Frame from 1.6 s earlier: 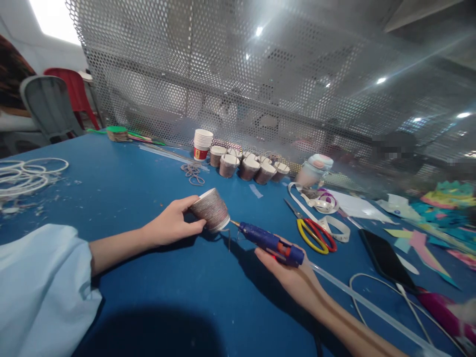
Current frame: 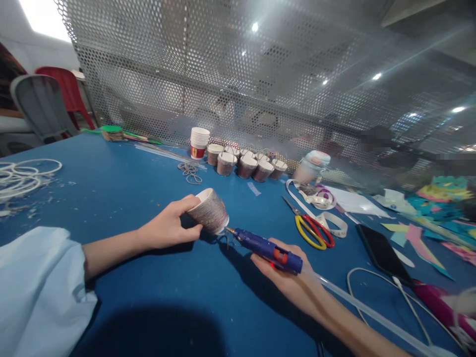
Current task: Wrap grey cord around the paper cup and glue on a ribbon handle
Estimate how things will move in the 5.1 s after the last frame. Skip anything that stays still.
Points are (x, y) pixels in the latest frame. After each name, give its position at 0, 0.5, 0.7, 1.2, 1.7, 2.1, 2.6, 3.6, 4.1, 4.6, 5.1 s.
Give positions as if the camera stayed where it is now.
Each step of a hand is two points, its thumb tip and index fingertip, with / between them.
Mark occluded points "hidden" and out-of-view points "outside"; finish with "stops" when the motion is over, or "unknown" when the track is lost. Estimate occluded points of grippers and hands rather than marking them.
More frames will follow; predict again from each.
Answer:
paper cup wrapped in grey cord: (210, 211) (209, 213) (209, 214) (210, 211) (208, 210) (208, 212) (205, 207) (192, 193) (190, 194) (206, 207) (210, 211)
blue hot glue gun: (267, 250) (269, 248) (270, 242) (279, 235) (266, 247) (266, 246) (271, 217) stops
left hand: (199, 224)/(206, 219) (199, 224)/(203, 221) (204, 227)/(206, 220) (207, 225)/(211, 221) (203, 224)/(208, 220) (198, 226)/(205, 224) (200, 222)/(205, 217) (192, 207)/(192, 199) (191, 206)/(190, 197) (206, 219)/(206, 207) (212, 222)/(209, 210)
right hand: (254, 254)/(267, 265) (256, 252)/(270, 264) (256, 249)/(270, 261) (265, 240)/(275, 252) (257, 253)/(262, 260) (256, 253)/(262, 261) (264, 218)/(260, 223) (235, 257)/(245, 261) (223, 217)/(223, 218) (226, 227)/(228, 212) (225, 229)/(229, 221)

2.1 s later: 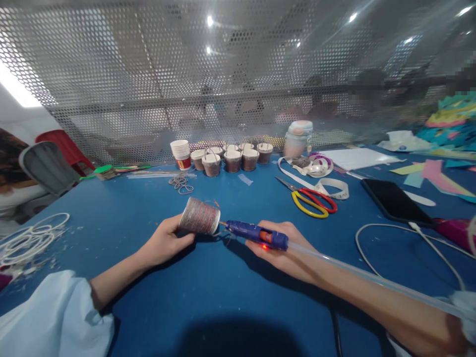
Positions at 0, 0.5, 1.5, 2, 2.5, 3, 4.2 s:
paper cup wrapped in grey cord: (200, 217) (198, 214) (183, 205) (181, 206) (196, 214) (201, 216) (203, 223)
blue hot glue gun: (256, 233) (262, 203) stops
left hand: (193, 233)/(201, 230) (195, 229)/(200, 223) (186, 217)/(186, 210) (185, 217)/(183, 209) (199, 225)/(197, 214) (205, 225)/(201, 215) (203, 232)/(207, 220)
right hand: (249, 242)/(259, 248) (255, 206)/(256, 212) (231, 252)/(244, 252) (216, 218)/(218, 218) (220, 226)/(220, 212) (221, 228)/(223, 220) (224, 224)/(221, 229)

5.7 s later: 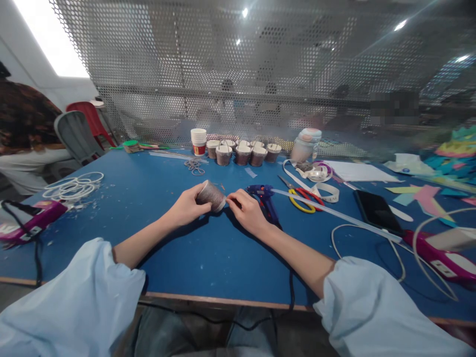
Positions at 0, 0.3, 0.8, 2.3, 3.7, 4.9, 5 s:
blue hot glue gun: (260, 192) (260, 192) (260, 192) (260, 192) (260, 192) (264, 207) (262, 211)
left hand: (209, 205)/(211, 199) (209, 206)/(212, 199) (208, 206)/(214, 198) (212, 203)/(215, 201) (214, 205)/(215, 203) (217, 207)/(218, 207) (217, 207)/(218, 207)
right hand: (229, 200)/(226, 204) (229, 199)/(226, 203) (230, 199)/(227, 203) (229, 211)/(223, 206) (231, 210)/(228, 209) (256, 215)/(264, 227) (254, 218)/(265, 230)

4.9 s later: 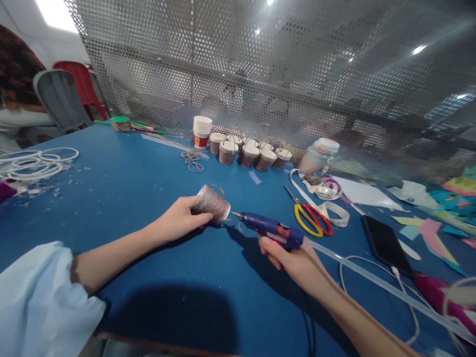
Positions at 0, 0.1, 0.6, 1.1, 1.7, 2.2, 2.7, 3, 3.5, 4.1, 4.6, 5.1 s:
blue hot glue gun: (271, 228) (268, 231) (265, 237) (263, 239) (261, 242) (272, 234) (269, 236) (270, 234) (271, 235) (271, 238) (273, 237) (273, 233)
left hand: (213, 217)/(214, 215) (213, 217)/(214, 216) (213, 218)/(213, 218) (214, 219)/(213, 219) (213, 219)/(212, 219) (211, 218)/(214, 217) (210, 220)/(216, 218) (210, 220)/(216, 217) (205, 221)/(218, 216) (201, 222)/(212, 220) (200, 224)/(211, 223) (198, 223)/(206, 225)
right hand: (260, 237)/(266, 251) (257, 240)/(266, 254) (256, 244)/(266, 255) (255, 248)/(266, 257) (253, 250)/(265, 260) (260, 241)/(273, 254) (258, 243)/(270, 256) (259, 241)/(272, 253) (260, 244)/(273, 257) (259, 246)/(272, 257) (260, 244)/(275, 259) (261, 240)/(275, 262)

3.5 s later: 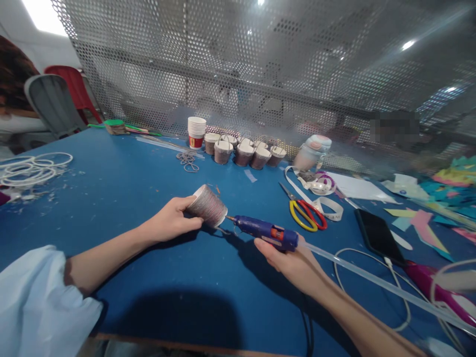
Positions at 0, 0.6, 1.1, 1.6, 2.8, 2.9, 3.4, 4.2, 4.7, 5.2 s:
paper cup wrapped in grey cord: (209, 206) (207, 207) (206, 209) (205, 210) (205, 205) (208, 201) (198, 193) (214, 201) (210, 199) (212, 206)
blue hot glue gun: (265, 231) (265, 233) (266, 233) (267, 229) (266, 210) (266, 209) (263, 209) (274, 211) stops
left hand: (201, 220)/(213, 215) (197, 221)/(208, 219) (196, 223)/(207, 221) (194, 223)/(202, 224) (208, 211)/(210, 208) (207, 209)/(210, 205) (198, 202)/(199, 195) (216, 209)/(216, 203) (214, 208)/(213, 203) (214, 212)/(211, 210)
right hand: (255, 240)/(268, 252) (254, 242)/(267, 252) (255, 240)/(270, 254) (256, 236)/(270, 257) (261, 213)/(259, 220) (261, 213)/(259, 222) (259, 213)/(252, 212) (237, 231)/(242, 222) (225, 219)/(221, 219) (228, 213)/(228, 219)

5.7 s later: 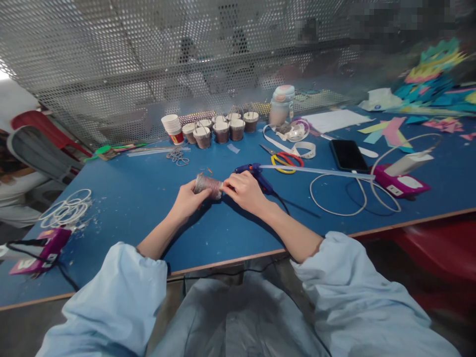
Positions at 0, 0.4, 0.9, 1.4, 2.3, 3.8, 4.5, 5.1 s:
blue hot glue gun: (250, 170) (250, 170) (250, 170) (250, 170) (250, 170) (249, 171) (243, 188) (240, 193)
right hand: (220, 187)/(224, 190) (221, 187)/(227, 189) (221, 184)/(228, 189) (222, 183)/(229, 189) (228, 186)/(224, 181) (248, 177)/(251, 181) (240, 198)/(241, 196) (239, 202)/(242, 201)

